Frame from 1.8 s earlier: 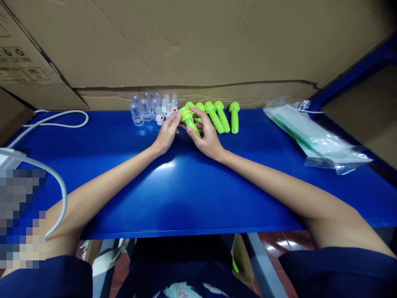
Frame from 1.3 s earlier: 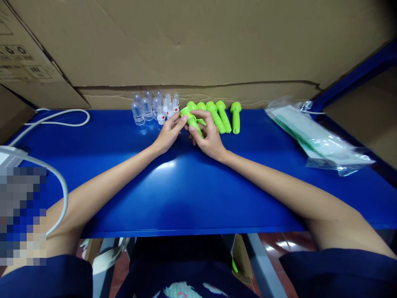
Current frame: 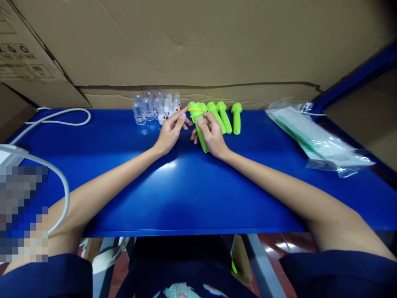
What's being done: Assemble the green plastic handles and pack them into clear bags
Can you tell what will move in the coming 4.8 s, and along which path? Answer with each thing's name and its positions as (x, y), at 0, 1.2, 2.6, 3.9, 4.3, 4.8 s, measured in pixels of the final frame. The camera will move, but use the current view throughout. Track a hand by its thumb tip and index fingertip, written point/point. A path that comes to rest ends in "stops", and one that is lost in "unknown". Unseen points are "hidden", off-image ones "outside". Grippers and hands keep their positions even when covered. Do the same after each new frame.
green plastic handle: (200, 127) (191, 130) (189, 133) stops
left hand: (186, 114)/(192, 111) (188, 115)/(180, 111) (187, 117)/(179, 114) (184, 118)/(181, 117) (171, 120)/(173, 114) unknown
right hand: (196, 120)/(195, 117) (187, 129)/(184, 116) (184, 132)/(179, 122) (185, 131)/(180, 120) (184, 129)/(183, 116) (183, 130)/(182, 117)

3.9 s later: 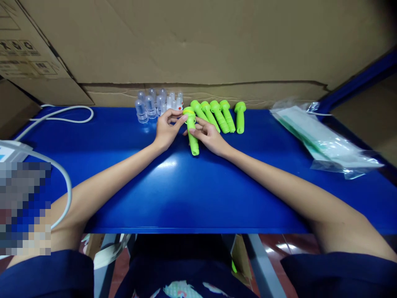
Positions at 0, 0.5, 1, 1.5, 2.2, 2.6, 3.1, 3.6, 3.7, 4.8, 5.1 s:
light gray cable: (68, 179) (68, 179) (71, 180) (74, 181) (81, 159) stops
left hand: (187, 116)/(183, 115) (174, 118)/(175, 111) unknown
right hand: (187, 130)/(182, 118) (187, 127)/(186, 114) (186, 128)/(184, 115) (184, 128)/(183, 115) (187, 124)/(188, 107) (189, 127)/(191, 105) (189, 130)/(189, 108) stops

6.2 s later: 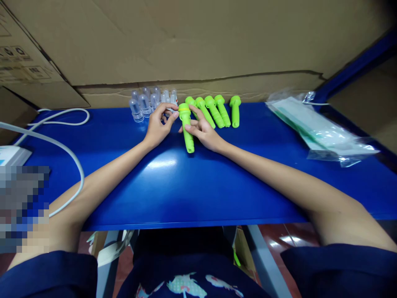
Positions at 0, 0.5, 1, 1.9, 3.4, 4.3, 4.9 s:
left hand: (180, 114)/(178, 110) (179, 114)/(176, 112) (178, 112)/(176, 113) (176, 110)/(177, 115) (179, 115)/(182, 111) (181, 115)/(178, 110) (178, 112)/(179, 118)
right hand: (184, 127)/(185, 105) (184, 129)/(183, 105) (184, 128)/(182, 105) (184, 129)/(182, 106) (183, 127)/(183, 109) (184, 126)/(181, 115) (183, 125)/(184, 124)

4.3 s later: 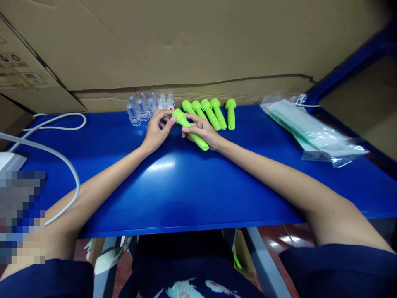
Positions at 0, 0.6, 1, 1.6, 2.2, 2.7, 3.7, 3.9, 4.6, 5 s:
green plastic handle: (190, 130) (190, 131) (189, 129) (189, 128) (187, 132) (186, 132) (191, 126) (191, 125) (196, 122) (194, 123)
left hand: (178, 118)/(175, 114) (174, 116)/(176, 122) (178, 119)/(177, 117) (178, 120)/(177, 114) (181, 119)/(174, 124) (183, 124)/(172, 122) (171, 129)/(174, 111) (172, 129)/(178, 113) (178, 132)/(185, 119) (180, 131)/(185, 122)
right hand: (181, 130)/(178, 118) (179, 129)/(181, 127) (181, 125)/(180, 127) (182, 124)/(180, 125) (180, 129)/(181, 132) (176, 133)/(179, 132) (180, 117)/(185, 124) (181, 116)/(186, 123) (185, 109)/(191, 120) (183, 112)/(190, 122)

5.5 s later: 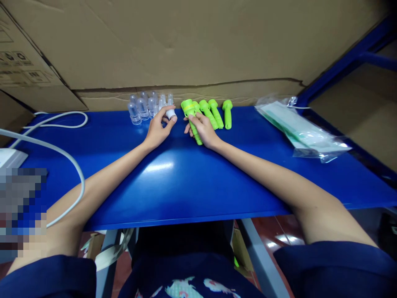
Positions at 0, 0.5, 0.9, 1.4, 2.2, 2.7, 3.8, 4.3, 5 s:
green plastic handle: (192, 122) (189, 125) (186, 128) (187, 127) (185, 130) (186, 129) (196, 123) (228, 114) (249, 121)
small white light module with red button: (170, 113) (165, 105) (168, 105) (169, 108) (167, 111) (169, 112) (184, 97) (228, 91) (245, 104)
left hand: (178, 116)/(175, 108) (173, 111)/(166, 93) (178, 115)/(173, 95) (175, 113)/(173, 102) (170, 110)/(172, 108) (174, 114)/(175, 110) (176, 115)/(173, 99) (176, 113)/(180, 116) (181, 116)/(184, 123)
right hand: (186, 110)/(185, 120) (179, 118)/(185, 125) (174, 124)/(184, 132) (176, 123)/(184, 131) (175, 128)/(182, 133) (176, 126)/(185, 132) (183, 119)/(189, 103) (227, 107)/(235, 94) (245, 116)/(249, 113)

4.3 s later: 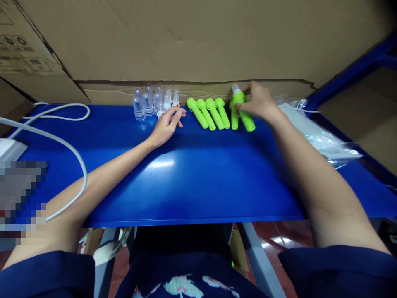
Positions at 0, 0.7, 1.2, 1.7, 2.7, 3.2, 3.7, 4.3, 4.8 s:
green plastic handle: (244, 113) (260, 122) (267, 118) stops
green plastic handle: (234, 117) (234, 117) (234, 117) (234, 117) (246, 119) (245, 121) (244, 122) (235, 108) (200, 136)
small white light module with red button: (236, 89) (252, 104) (260, 103) stops
small white light module with red button: (160, 109) (160, 109) (160, 109) hidden hidden (165, 115) (167, 116) (168, 115) (171, 111)
left hand: (182, 110)/(186, 114) (188, 113)/(189, 121) (184, 118)/(187, 120) (173, 116)/(171, 104) (168, 120)/(171, 105) (168, 120)/(172, 107) (170, 121)/(175, 111) (173, 115)/(177, 108) (177, 110)/(177, 101)
right hand: (235, 106)/(244, 93) (251, 117)/(255, 114) (251, 110)/(264, 102) (239, 102)/(237, 99) (235, 111)/(234, 105) (231, 114)/(235, 102) (230, 115)/(233, 109) (223, 96)/(231, 85) (187, 124)/(185, 116)

